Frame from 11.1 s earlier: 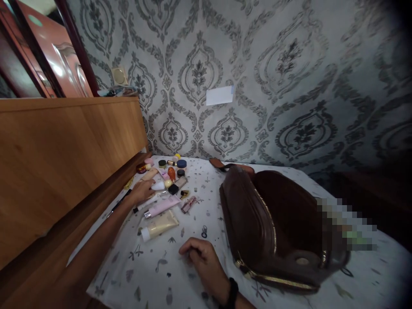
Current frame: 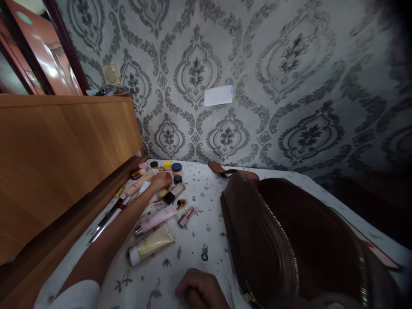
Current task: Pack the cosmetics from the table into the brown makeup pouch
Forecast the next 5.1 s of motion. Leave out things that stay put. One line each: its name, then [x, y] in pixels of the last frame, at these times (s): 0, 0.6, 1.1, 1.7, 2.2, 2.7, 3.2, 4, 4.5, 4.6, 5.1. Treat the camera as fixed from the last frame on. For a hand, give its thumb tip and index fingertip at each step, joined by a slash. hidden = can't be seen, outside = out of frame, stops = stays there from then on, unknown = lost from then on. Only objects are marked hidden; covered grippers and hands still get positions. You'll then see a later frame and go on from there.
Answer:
translucent orange bottle: [169, 177] [169, 177] [169, 177] [169, 177] [169, 177] [169, 176] [170, 176] [260, 166] outside outside [387, 261]
left hand: [171, 182]/[163, 172] [167, 169]/[165, 166] [164, 169]/[163, 163] [161, 186]/[162, 185] [173, 178]/[177, 174] [168, 165]/[166, 164] [169, 165]/[165, 162] [228, 145]/[219, 146] [324, 215]/[312, 215] [322, 226]/[313, 228] [327, 246]/[326, 256]
right hand: [193, 294]/[175, 297] [193, 295]/[175, 299] [193, 293]/[175, 297] [190, 294]/[175, 298] [190, 295]/[175, 297] [190, 301]/[173, 300] [190, 304]/[172, 301] [184, 299]/[169, 297] [185, 299]/[171, 301] [183, 299]/[170, 300] outside/[165, 303]

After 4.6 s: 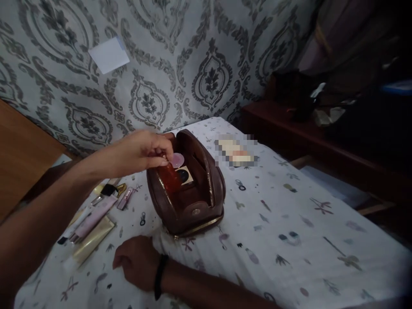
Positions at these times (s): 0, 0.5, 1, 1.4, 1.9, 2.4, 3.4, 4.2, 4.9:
translucent orange bottle: [168, 177] [186, 184] hidden hidden hidden hidden hidden [177, 205] hidden
left hand: [170, 162]/[171, 165] [185, 173]/[182, 181] [196, 177]/[192, 186] [197, 189]/[207, 196] [202, 199]/[205, 196] [201, 202]/[211, 198] [197, 201]/[199, 202] [120, 185]/[133, 179] [82, 230]/[87, 221]
right hand: [124, 263]/[113, 270] [123, 272]/[113, 274] [123, 270]/[113, 273] [123, 266]/[114, 272] [123, 265]/[117, 274] [123, 267]/[114, 273] [124, 267]/[113, 274] [128, 261]/[116, 272] [126, 252]/[113, 264]

